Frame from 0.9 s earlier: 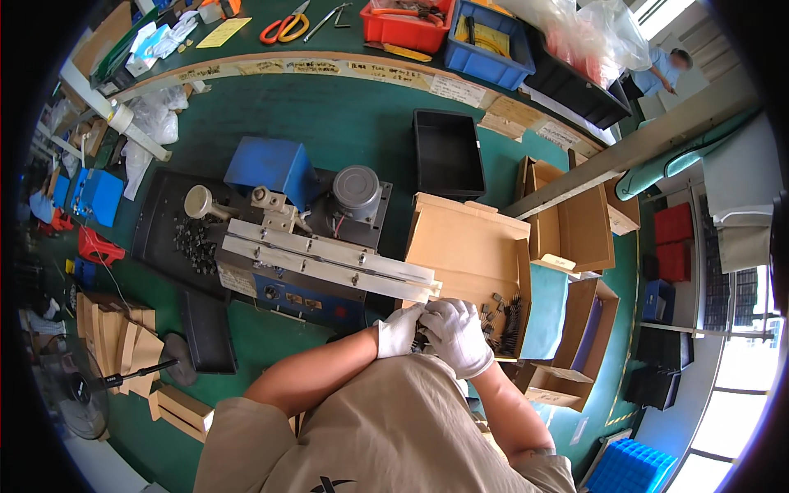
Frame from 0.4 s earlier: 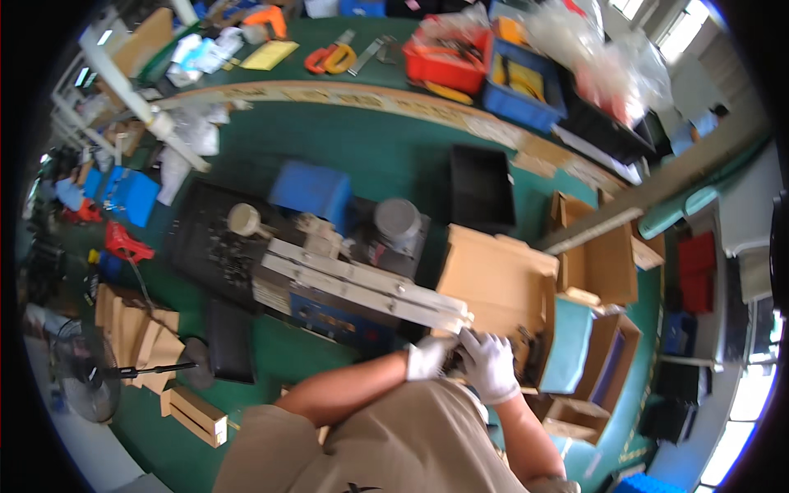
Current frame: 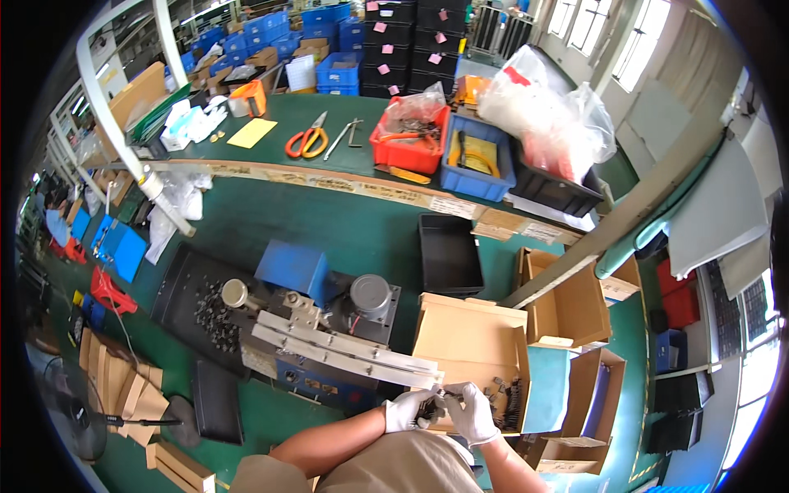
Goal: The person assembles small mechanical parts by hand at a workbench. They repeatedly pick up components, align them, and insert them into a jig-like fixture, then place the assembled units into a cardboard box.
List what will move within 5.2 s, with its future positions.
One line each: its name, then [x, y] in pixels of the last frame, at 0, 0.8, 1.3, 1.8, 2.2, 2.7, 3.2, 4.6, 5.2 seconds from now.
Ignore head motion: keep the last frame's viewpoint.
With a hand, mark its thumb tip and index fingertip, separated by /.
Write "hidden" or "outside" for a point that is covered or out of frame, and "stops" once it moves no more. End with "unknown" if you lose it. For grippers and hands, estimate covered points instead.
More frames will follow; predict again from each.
small black component: hidden hidden hidden [436, 390] [443, 377] [438, 371] hidden hidden hidden
right hand: [447, 397]/[449, 391] [449, 382]/[448, 373] [439, 404]/[439, 391] [440, 397]/[443, 394] [454, 384]/[451, 374] [440, 384]/[447, 366] [443, 398]/[445, 394] [444, 391]/[447, 376] [439, 417]/[441, 409]

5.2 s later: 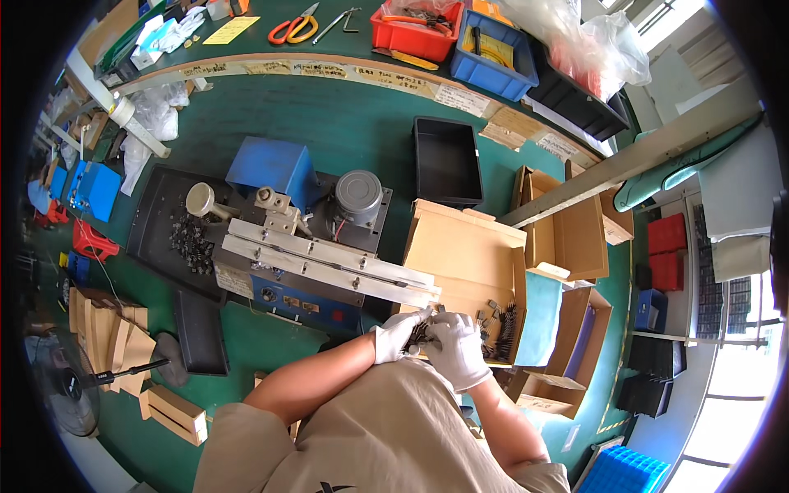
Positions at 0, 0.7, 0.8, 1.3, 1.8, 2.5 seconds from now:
small black component: hidden hidden [435, 328] [438, 293] hidden hidden
left hand: [430, 306]/[440, 325] [437, 315]/[442, 330] [433, 314]/[439, 329] [422, 300]/[435, 322] [420, 300]/[434, 308] [422, 303]/[438, 318]
right hand: [430, 342]/[433, 333] [438, 329]/[445, 314] [438, 330]/[439, 317] [451, 301]/[446, 289] [428, 327]/[436, 304] [451, 316]/[455, 309]

